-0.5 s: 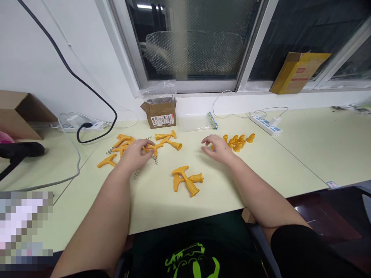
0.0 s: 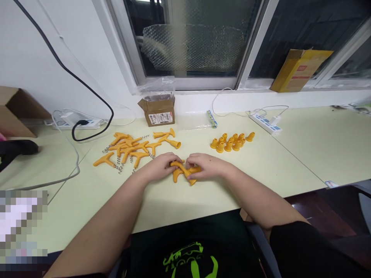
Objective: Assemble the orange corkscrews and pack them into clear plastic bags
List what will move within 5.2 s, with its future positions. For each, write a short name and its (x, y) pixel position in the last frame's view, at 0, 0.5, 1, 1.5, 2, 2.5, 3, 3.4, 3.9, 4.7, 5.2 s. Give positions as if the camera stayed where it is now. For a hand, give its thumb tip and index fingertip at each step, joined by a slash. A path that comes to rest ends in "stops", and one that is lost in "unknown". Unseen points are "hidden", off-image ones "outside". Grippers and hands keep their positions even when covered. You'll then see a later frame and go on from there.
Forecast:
orange corkscrew with sleeve on: (185, 171) (192, 153) (196, 141) (196, 141) (196, 141) (196, 141) (196, 141) (196, 141) (196, 141) (195, 143) (197, 145)
orange T-handle corkscrew: (177, 174) (169, 145) (174, 146) (177, 150) (176, 152) (174, 146) (164, 144) (147, 148) (143, 164) (146, 163) (145, 160)
orange corkscrew sleeve: (195, 170) (185, 147) (189, 154) (193, 151) (194, 150) (195, 147) (198, 146) (212, 140) (212, 145) (215, 143) (215, 143)
left hand: (177, 166)/(181, 165) (171, 149)/(167, 147) (175, 147)/(173, 138) (179, 153)/(180, 148) (177, 150)/(173, 145) (171, 150)/(170, 150) (159, 143)/(158, 144) (150, 147)/(146, 143) (143, 163)/(142, 159) (148, 162)/(146, 159) (147, 156)/(145, 152)
right hand: (189, 180)/(190, 171) (200, 158)/(195, 156) (193, 146)/(189, 144) (192, 147)/(195, 151) (193, 153)/(191, 151) (194, 151)/(192, 146) (197, 149)/(195, 145) (209, 143)/(207, 136) (209, 145)/(211, 143) (194, 157)/(191, 150) (202, 150)/(201, 151)

